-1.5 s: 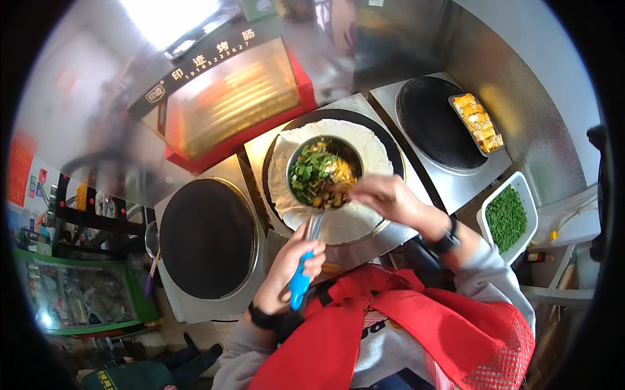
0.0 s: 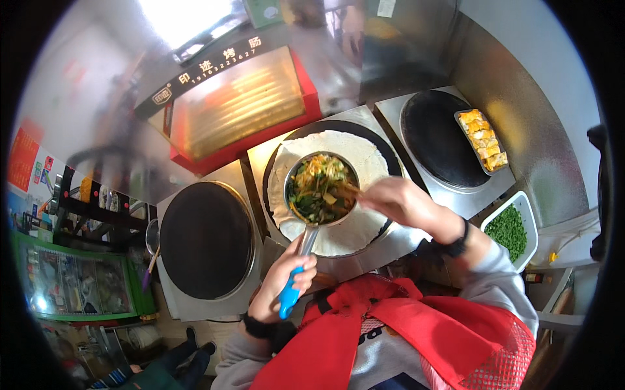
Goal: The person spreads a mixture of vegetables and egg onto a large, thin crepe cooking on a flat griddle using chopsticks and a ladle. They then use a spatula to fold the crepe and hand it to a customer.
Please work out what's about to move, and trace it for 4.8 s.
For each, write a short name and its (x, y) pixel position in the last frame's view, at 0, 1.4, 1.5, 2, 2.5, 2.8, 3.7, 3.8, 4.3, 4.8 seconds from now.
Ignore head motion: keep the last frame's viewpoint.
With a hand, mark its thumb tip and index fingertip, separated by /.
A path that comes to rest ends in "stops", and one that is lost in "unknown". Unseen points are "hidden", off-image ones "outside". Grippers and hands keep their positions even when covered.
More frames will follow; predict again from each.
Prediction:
steel ladle pot with blue handle: (320, 194) (319, 183) (317, 190) (320, 187) (323, 175) (325, 175) (323, 184) stops
pair of wooden chopsticks: (355, 191) (351, 180) (351, 209) (350, 204) (344, 193) (355, 178) (349, 193) (351, 175) (358, 185) (361, 184)
left hand: (310, 257)/(316, 227) (310, 249)/(312, 220) (310, 254)/(318, 222) (312, 256)/(316, 224) (311, 243)/(314, 217) (312, 245)/(313, 217) (314, 248)/(317, 218) (313, 245)/(316, 217) (314, 248)/(319, 220) (317, 246)/(322, 214)
right hand: (362, 209)/(360, 203) (362, 195)/(359, 191) (362, 214)/(357, 209) (362, 218)/(358, 212) (355, 195)/(354, 192) (358, 188)/(357, 183) (358, 190)/(356, 188) (358, 184)/(358, 180) (361, 195)/(359, 190) (361, 190)/(358, 185)

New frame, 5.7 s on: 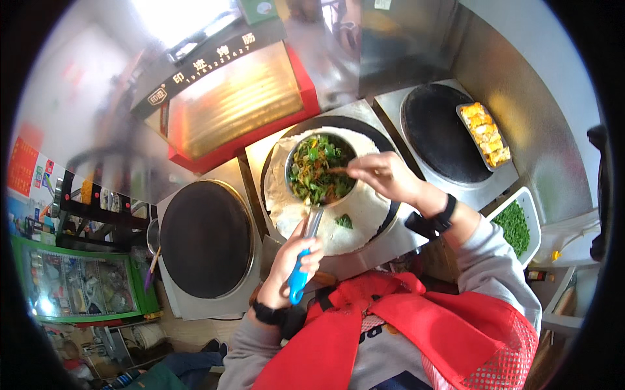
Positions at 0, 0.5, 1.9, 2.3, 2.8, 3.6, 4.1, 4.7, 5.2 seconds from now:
steel ladle pot with blue handle: (320, 175) (321, 188) (326, 190) (326, 186) (317, 187) (319, 185) (320, 180) (327, 170) (325, 166)
pair of wooden chopsticks: (350, 171) (310, 176) (386, 191) (363, 189) (355, 189) (361, 182) (358, 198) (349, 166) (348, 162)
left hand: (310, 245)/(313, 217) (317, 251)/(315, 221) (328, 249)/(328, 222) (327, 241)/(325, 221) (316, 249)/(320, 223) (313, 245)/(320, 217) (315, 244)/(321, 214) (318, 239)/(322, 211) (318, 236)/(322, 207)
right hand: (356, 178)/(355, 174) (320, 182)/(320, 178) (404, 174)/(398, 181) (373, 176)/(370, 182) (358, 180)/(359, 187) (353, 181)/(355, 181) (360, 192)/(360, 190) (361, 187)/(359, 182) (356, 179)/(353, 174)

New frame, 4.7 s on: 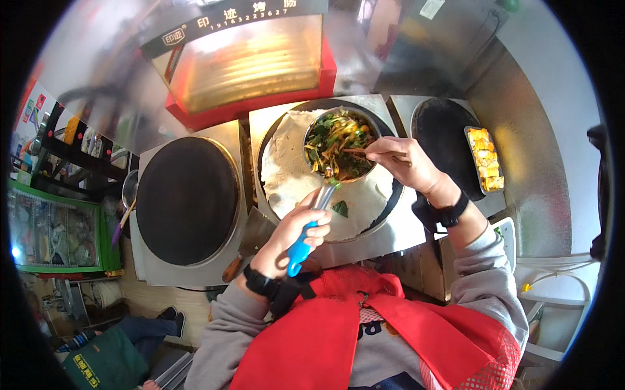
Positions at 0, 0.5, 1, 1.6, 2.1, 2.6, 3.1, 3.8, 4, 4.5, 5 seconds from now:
steel ladle pot with blue handle: (341, 151) (339, 147) (338, 146) (334, 153) (333, 152) (335, 151) (336, 152) (339, 147) (342, 148) (336, 155) (329, 158)
pair of wooden chopsticks: (369, 152) (368, 148) (363, 152) (376, 161) (379, 158) (382, 155) (385, 159) (374, 149) (362, 160) (352, 182) (361, 107)
left hand: (318, 221)/(324, 192) (318, 217)/(325, 188) (316, 216)/(322, 187) (319, 219)/(323, 189) (319, 217)/(324, 189) (318, 214)/(326, 186) (317, 218)/(327, 189) (312, 221)/(319, 190) (313, 223)/(321, 192) (316, 226)/(320, 196) (308, 229)/(309, 197)
right hand: (377, 176)/(375, 171) (374, 167)/(371, 161) (373, 170)/(372, 164) (376, 175)/(375, 169) (379, 167)/(378, 163) (383, 167)/(381, 164) (384, 171)/(383, 167) (380, 163)/(379, 162) (377, 167)/(376, 167) (361, 189)/(365, 181) (361, 115)/(362, 115)

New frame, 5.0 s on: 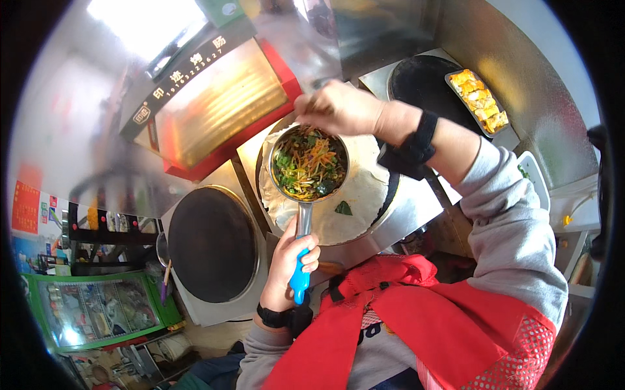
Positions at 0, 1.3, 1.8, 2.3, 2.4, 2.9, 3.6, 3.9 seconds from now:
steel ladle pot with blue handle: (309, 170) (310, 183) (315, 184) (313, 173) (310, 173) (305, 170) (302, 165) (298, 168)
pair of wooden chopsticks: (307, 115) (358, 162) (357, 156) (336, 177) (330, 156) (334, 159) (322, 176) (324, 160)
left hand: (309, 242)/(305, 211) (322, 240)/(321, 214) (317, 248)/(320, 217) (309, 246)/(313, 213) (309, 245)/(313, 213) (309, 244)/(312, 210) stops
right hand: (309, 123)/(312, 122) (351, 162)/(352, 168) (347, 153)/(352, 158) (338, 175)/(342, 170) (339, 171)/(341, 166) (345, 177)/(346, 171) (342, 181)/(340, 176) (339, 179)/(339, 175)

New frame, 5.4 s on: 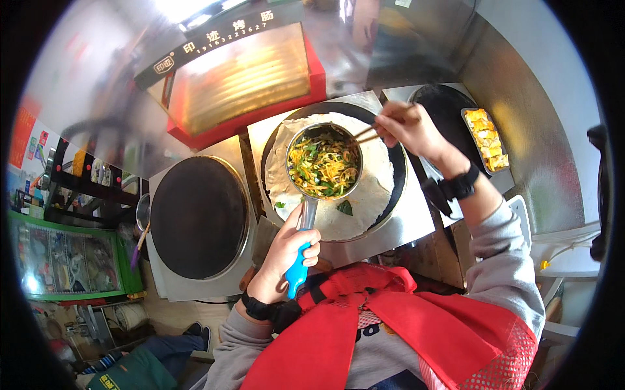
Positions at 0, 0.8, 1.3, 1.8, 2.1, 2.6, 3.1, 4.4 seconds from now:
pair of wooden chopsticks: (376, 130) (374, 167) (367, 179) (369, 180) (377, 157) (375, 155) (373, 149) (361, 172)
left hand: (315, 234)/(312, 202) (323, 226)/(315, 195) (332, 226)/(321, 192) (327, 233)/(325, 205) (322, 238)/(324, 209) (321, 244)/(324, 209) (317, 241)/(318, 209) (326, 230)/(324, 202)
right hand: (376, 119)/(379, 128) (383, 158)/(380, 163) (385, 170)/(380, 174) (365, 162)/(365, 170) (364, 158)/(365, 168) (365, 156)/(366, 166) (364, 147)/(368, 156) (374, 163)/(372, 169)

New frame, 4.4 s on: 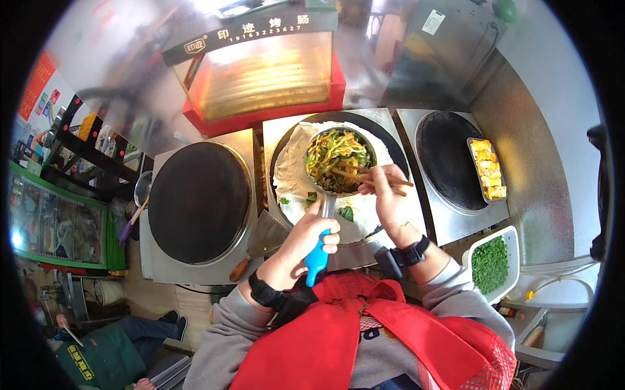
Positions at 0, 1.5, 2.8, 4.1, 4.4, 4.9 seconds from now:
steel ladle pot with blue handle: (339, 167) (337, 174) (348, 164) (348, 156) stops
pair of wooden chopsticks: (370, 179) (374, 173) (380, 194) (379, 182) (378, 156) (379, 149)
left hand: (330, 229)/(331, 203) (320, 237)/(330, 209) (333, 228)/(343, 201) (334, 218)/(340, 193) (332, 215)/(337, 190) (330, 220)/(336, 194)
right hand: (383, 173)/(380, 178) (379, 191)/(379, 189) (387, 193)/(382, 190) (385, 175)/(385, 173) (383, 170)/(382, 165) (383, 164)/(383, 163)

